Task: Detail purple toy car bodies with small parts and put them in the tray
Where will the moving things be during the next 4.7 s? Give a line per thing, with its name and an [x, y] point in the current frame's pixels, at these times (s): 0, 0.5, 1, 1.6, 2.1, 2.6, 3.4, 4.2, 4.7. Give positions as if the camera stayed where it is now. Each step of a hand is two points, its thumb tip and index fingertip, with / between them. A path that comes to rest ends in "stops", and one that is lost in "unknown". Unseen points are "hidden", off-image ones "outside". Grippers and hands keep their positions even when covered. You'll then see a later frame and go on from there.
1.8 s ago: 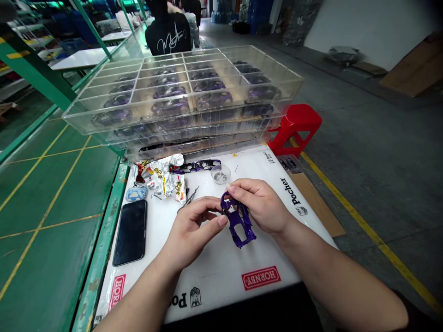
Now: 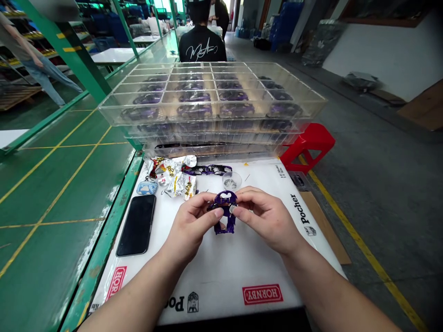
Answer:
purple toy car body: [225, 212] [224, 213] [223, 214] [221, 214] [233, 219] [231, 215] stops
thin applicator stick: [247, 178] [247, 178] [247, 178] [247, 178] [247, 178] [247, 178] [236, 179] stops
left hand: [225, 210]/[224, 204] [223, 208]/[224, 202] [222, 207]/[222, 202] [221, 204]/[220, 199] [239, 216]/[232, 213] [235, 211]/[231, 209] [234, 208]/[230, 209] [236, 210]/[231, 210] [236, 213]/[232, 210]
right hand: [231, 209]/[230, 204] [233, 210]/[228, 204] [234, 209]/[226, 204] [233, 207]/[227, 203] [258, 171]/[257, 172] [249, 175]/[248, 177] [239, 178]/[238, 180] [244, 174]/[245, 177] [243, 175]/[245, 177]

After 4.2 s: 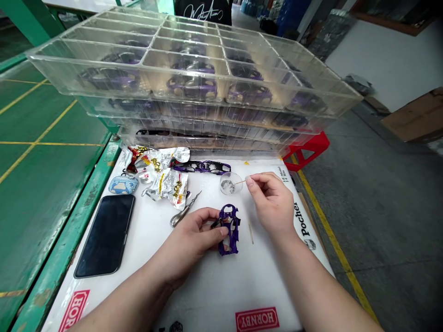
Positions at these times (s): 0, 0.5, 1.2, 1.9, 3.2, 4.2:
thin applicator stick: [242, 182] [240, 183] [246, 198] [243, 207] stops
right hand: [248, 179]/[247, 181] [246, 179]/[247, 180] [260, 193]/[261, 191] [252, 200]/[253, 201] [244, 203]/[246, 207] [250, 200]/[252, 204]

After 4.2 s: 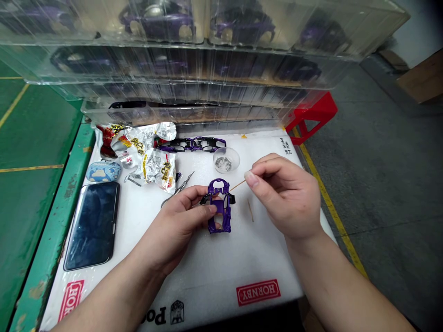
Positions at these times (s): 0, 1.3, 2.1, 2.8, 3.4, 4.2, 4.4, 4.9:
thin applicator stick: [239, 184] [237, 161] [238, 161] [248, 155] [234, 176] [229, 182] stops
right hand: [247, 175]/[249, 180] [244, 157]/[244, 158] [245, 157]/[245, 157] [258, 147]/[263, 151] [238, 167]/[241, 168] [228, 177]/[230, 178] stops

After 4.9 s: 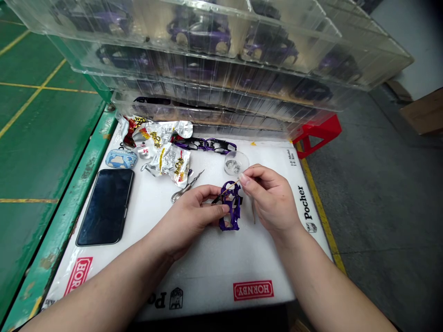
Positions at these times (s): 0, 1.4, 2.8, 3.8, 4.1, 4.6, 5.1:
purple toy car body: [230, 207] [235, 207] [224, 182] [240, 214] [241, 218] stops
thin applicator stick: [238, 183] [255, 161] stops
wooden toothpick: [254, 214] [254, 214] [248, 213] [253, 201] [249, 200] [250, 196] [246, 199]
left hand: [237, 207]/[232, 197] [242, 212]/[233, 194] [228, 194]/[217, 166] [257, 229]/[240, 205] [259, 231]/[242, 207] [258, 230]/[243, 206] [256, 229]/[244, 206]
right hand: [239, 178]/[241, 178] [266, 159]/[264, 158] [257, 213]/[248, 216] [248, 201]/[249, 196] [242, 200]/[243, 199] [246, 197]/[249, 193] [245, 195]/[246, 197]

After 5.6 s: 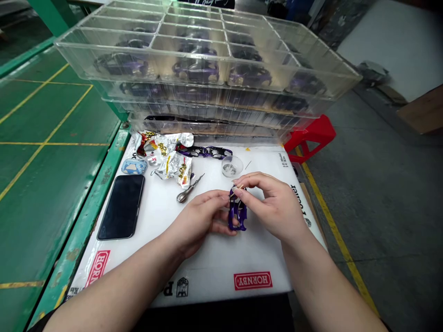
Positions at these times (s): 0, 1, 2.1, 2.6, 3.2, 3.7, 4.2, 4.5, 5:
purple toy car body: [237, 209] [243, 211] [248, 216] [247, 218] [245, 217] [241, 208] [231, 195] [235, 196] [237, 203]
wooden toothpick: [237, 189] [246, 187] [251, 187] [249, 191] [248, 191] [247, 190] [249, 183] stops
left hand: [234, 198]/[238, 200] [237, 200]/[240, 203] [243, 211]/[241, 209] [245, 214]/[242, 211] [248, 213]/[238, 212] [247, 219]/[233, 203] [238, 202]/[228, 191] [240, 205]/[231, 190] [243, 211]/[236, 194]
right hand: [237, 189]/[237, 190] [242, 187]/[242, 186] [246, 190]/[250, 188] [245, 192]/[248, 191] [244, 193]/[248, 192] [243, 192]/[247, 195] [253, 184]/[253, 184] stops

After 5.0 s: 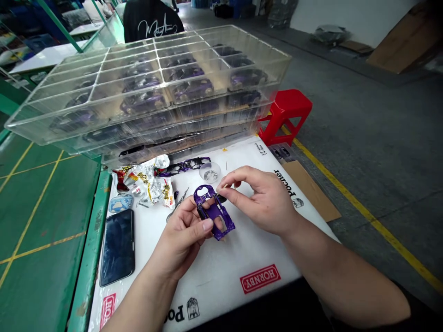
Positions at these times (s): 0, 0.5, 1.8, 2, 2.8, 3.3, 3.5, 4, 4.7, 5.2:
purple toy car body: [213, 212] [216, 213] [215, 218] [215, 218] [215, 218] [211, 207] [206, 206] [210, 206] [218, 214] [217, 204]
wooden toothpick: [219, 190] [222, 188] [221, 192] [221, 191] [220, 191] [226, 183] [229, 190] [231, 206] hidden hidden
left hand: [217, 219]/[213, 203] [217, 220]/[215, 203] [217, 228]/[212, 214] [216, 228]/[213, 213] [217, 228]/[214, 212] [215, 214]/[210, 200] [211, 211]/[203, 200] [210, 212]/[205, 199] [218, 217]/[215, 204] [212, 206]/[209, 208]
right hand: [220, 188]/[221, 188] [220, 188]/[220, 188] [218, 192]/[219, 191] [218, 191]/[219, 191] [218, 192]/[219, 191] [225, 179]/[228, 177] [226, 187]/[224, 186] [233, 201]/[242, 207] [217, 191]/[218, 198] [224, 181]/[223, 178]

